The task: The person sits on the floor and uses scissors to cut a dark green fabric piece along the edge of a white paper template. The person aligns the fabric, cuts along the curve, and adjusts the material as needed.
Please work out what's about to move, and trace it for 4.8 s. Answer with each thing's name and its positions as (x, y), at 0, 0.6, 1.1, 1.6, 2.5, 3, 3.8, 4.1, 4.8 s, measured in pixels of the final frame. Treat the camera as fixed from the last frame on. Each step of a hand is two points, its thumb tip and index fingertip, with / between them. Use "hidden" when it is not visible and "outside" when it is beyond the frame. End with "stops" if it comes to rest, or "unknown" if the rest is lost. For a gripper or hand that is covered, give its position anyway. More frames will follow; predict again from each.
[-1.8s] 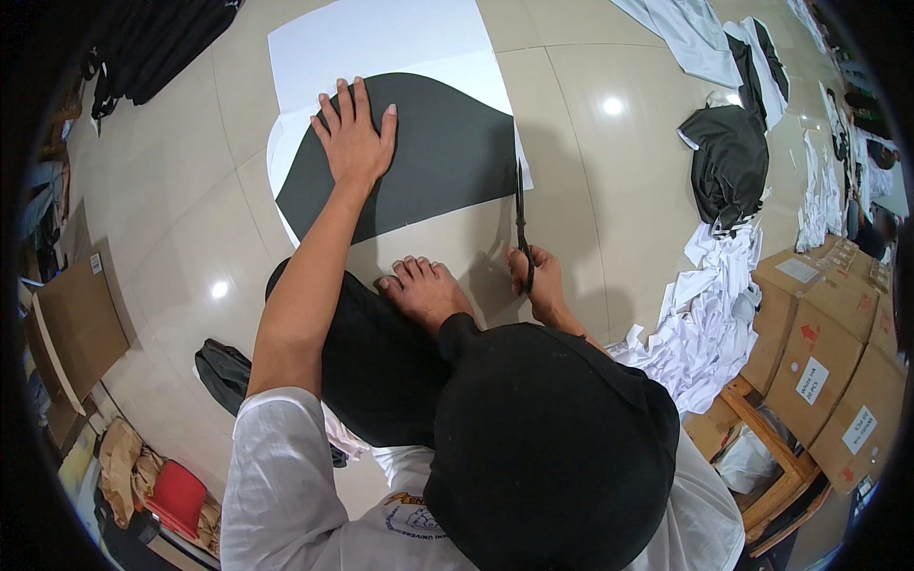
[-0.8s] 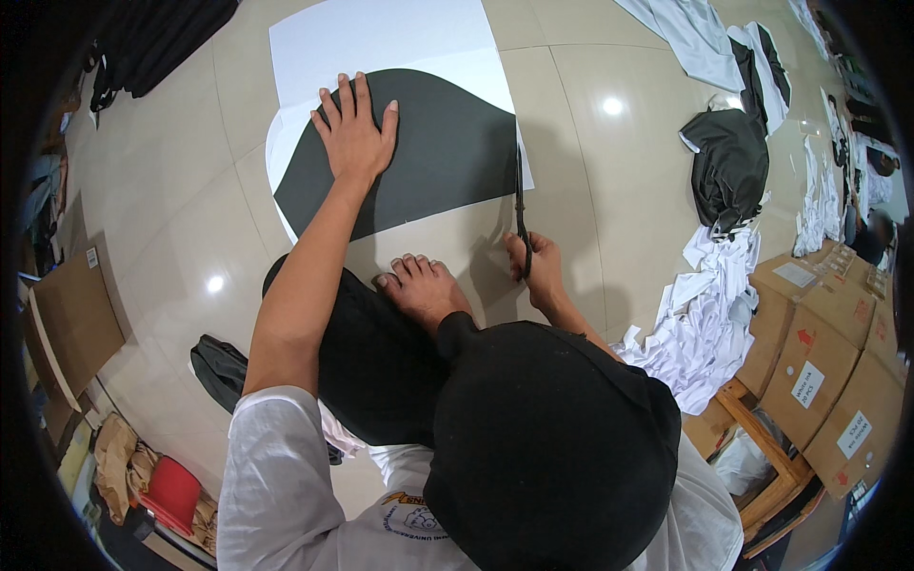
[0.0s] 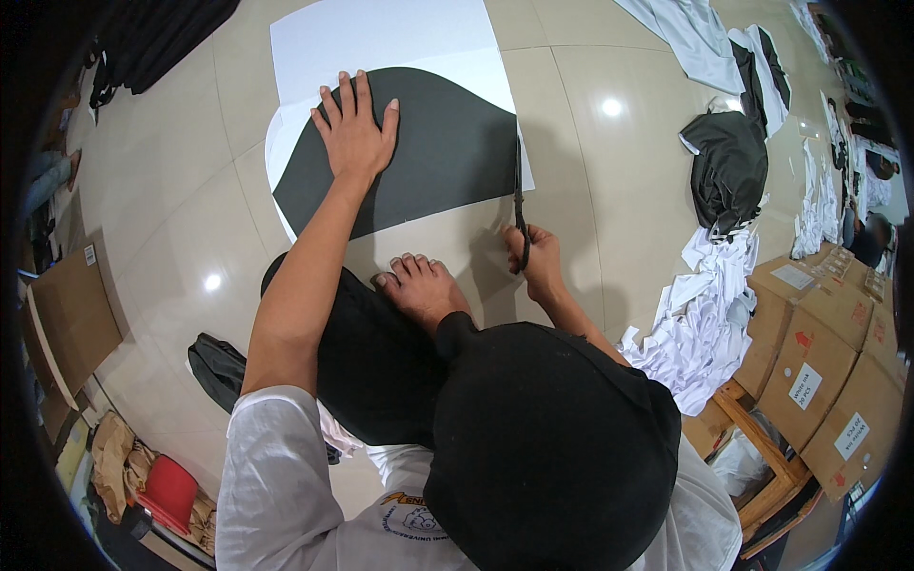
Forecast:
black scissors: (520, 203) (518, 192) (518, 182) (518, 180) (583, 247) (634, 247) outside outside (665, 160)
dark green fabric piece: (407, 148) (407, 148) (407, 148) (407, 148) (407, 148) (407, 148) (407, 161) (404, 134) (450, 107)
large white sheet: (390, 40) (390, 40) (390, 40) (390, 40) (390, 40) (390, 40) (390, 51) (436, 31) (559, 90)
small white offcut strip: (528, 170) (528, 170) (528, 170) (528, 170) (586, 226) (653, 281) stops
right hand: (506, 228)/(512, 244) (504, 216)/(510, 231) (504, 204)/(509, 221) (504, 201)/(509, 218) (565, 261)/(565, 277) (615, 260)/(616, 279) outside (548, 11)/(561, 11) (640, 174)/(649, 183)

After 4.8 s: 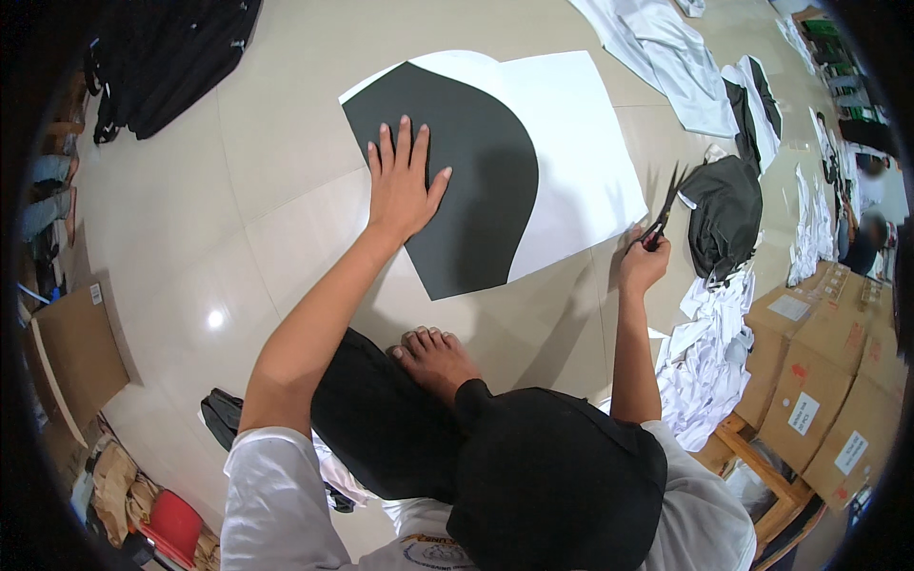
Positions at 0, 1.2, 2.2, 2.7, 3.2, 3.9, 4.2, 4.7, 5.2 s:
black scissors: (663, 216) (610, 190) (610, 230) (554, 324) (566, 312) (560, 316) (559, 315) (559, 315) (555, 321)
dark green fabric piece: (454, 174) (452, 173) (421, 196) stops
large white sheet: (560, 154) (559, 150) (516, 133) (522, 146) stops
left hand: (446, 170)/(423, 128) (430, 138)/(406, 102) (304, 155)/(288, 154) (472, 252)/(471, 203) (469, 283)/(486, 253) (462, 297)/(477, 280) (471, 304)/(486, 279) (471, 308)/(482, 283) (472, 301)/(497, 273)
right hand: (639, 232)/(647, 239) (590, 203)/(618, 204) (587, 251)/(594, 255) (543, 345)/(552, 360) (550, 336)/(554, 348) (545, 340)/(558, 358) (545, 340)/(556, 357) (546, 340)/(552, 354) (542, 348)/(552, 363)

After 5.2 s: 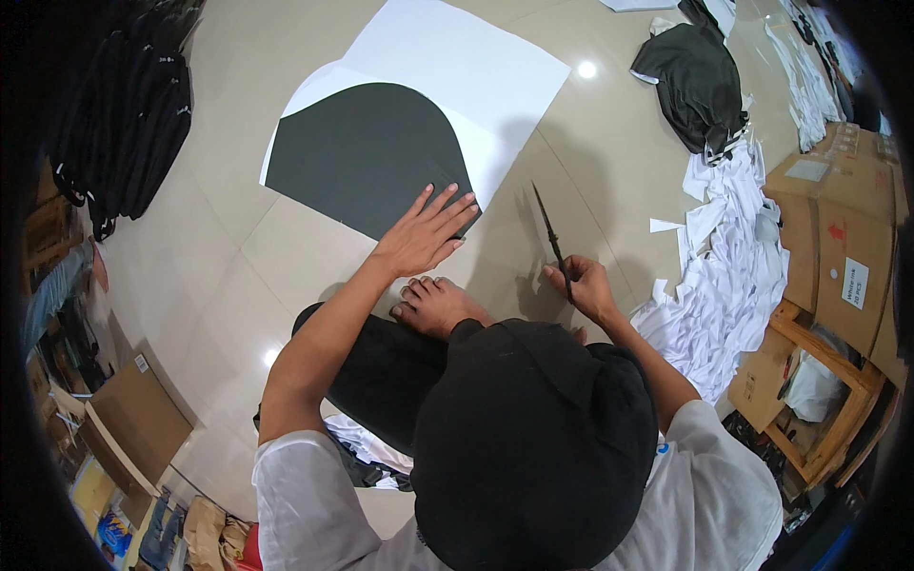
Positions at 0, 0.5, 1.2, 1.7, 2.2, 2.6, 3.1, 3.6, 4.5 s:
black scissors: (553, 240) (545, 247) (534, 263) (524, 261) (520, 258) (518, 257) (518, 258) (515, 260) (508, 251)
left hand: (459, 243)/(474, 208) (461, 252)/(478, 218) (465, 241)/(477, 202) (415, 177)/(393, 139) unknown
right hand: (546, 270)/(564, 284) (539, 276)/(559, 288) (535, 292)/(555, 303) (527, 289)/(545, 302) (521, 287)/(538, 297) (518, 286)/(536, 295) (518, 288)/(533, 297) (517, 291)/(528, 299) (509, 281)/(519, 291)

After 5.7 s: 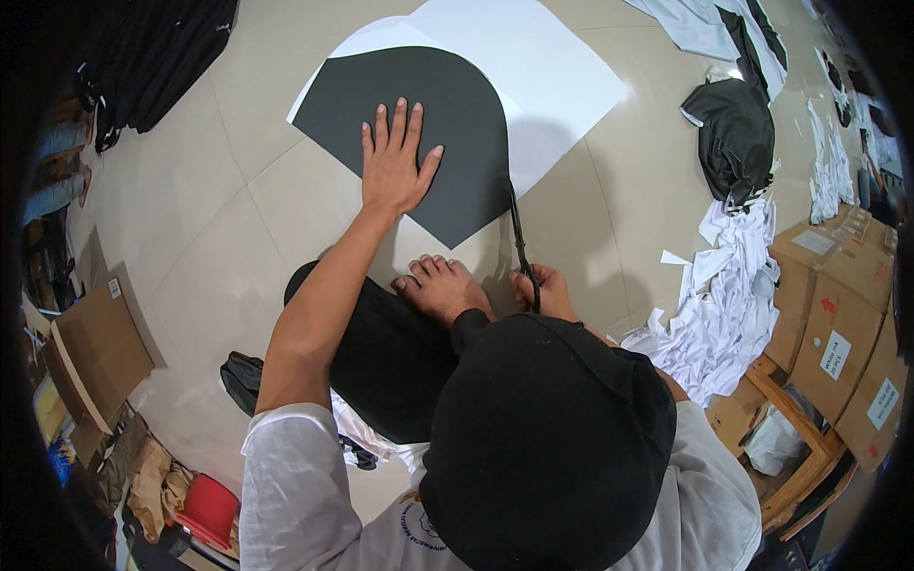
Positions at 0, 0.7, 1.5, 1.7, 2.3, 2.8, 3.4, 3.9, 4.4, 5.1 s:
black scissors: (521, 246) (518, 236) (518, 232) (517, 226) (514, 223) (514, 226) (515, 214) (514, 208) (514, 210) (515, 195)
right hand: (513, 274)/(517, 287) (508, 266)/(513, 279) (508, 259)/(512, 274) (506, 254)/(510, 267) (502, 251)/(507, 265) (501, 254)/(505, 268) (503, 243)/(507, 258) (501, 236)/(504, 250) (502, 242)/(507, 255) (502, 221)/(505, 238)

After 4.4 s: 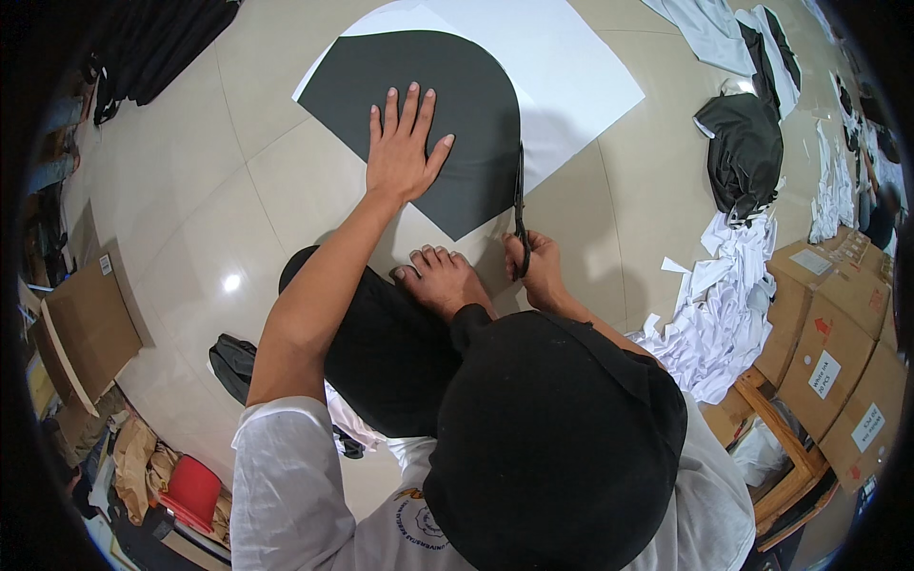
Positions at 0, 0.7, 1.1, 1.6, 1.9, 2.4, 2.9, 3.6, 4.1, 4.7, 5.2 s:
black scissors: (520, 206) (522, 191) (522, 193) (524, 187) (524, 181) (525, 184) (526, 169) (528, 172) (529, 156) (530, 159) (530, 146)
right hand: (505, 237)/(510, 251) (507, 216)/(509, 234) (506, 220)/(509, 233) (510, 213)/(513, 229) (510, 205)/(514, 221) (510, 212)/(515, 227) (512, 196)/(518, 213) (515, 199)/(523, 213) (516, 180)/(525, 194) (519, 185)/(529, 199) (521, 171)/(528, 183)

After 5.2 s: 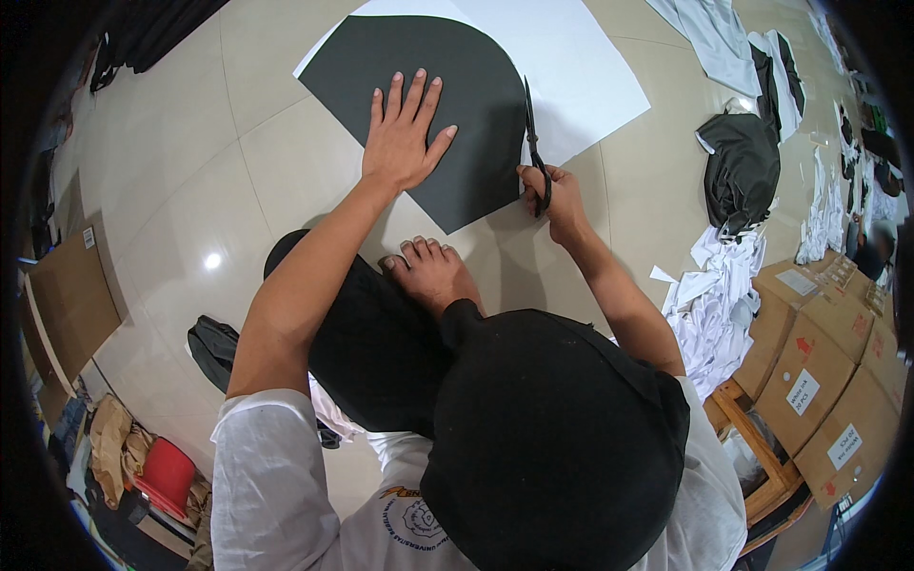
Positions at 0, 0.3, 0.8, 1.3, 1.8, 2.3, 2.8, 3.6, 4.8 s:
black scissors: (533, 144) (534, 144) (536, 136) (538, 134) (539, 130) (539, 122) (542, 123) (545, 125) (586, 203)
dark green fabric piece: (426, 108) (426, 108) (426, 108) (426, 108) (426, 108) (426, 108) (426, 108) (426, 108) (405, 108)
right hand: (521, 168)/(527, 181) (523, 172)/(530, 184) (527, 160)/(536, 177) (529, 161)/(538, 173) (531, 156)/(542, 171) (533, 151)/(542, 163) (539, 155)/(547, 165) (543, 156)/(555, 168) (572, 230)/(574, 245)

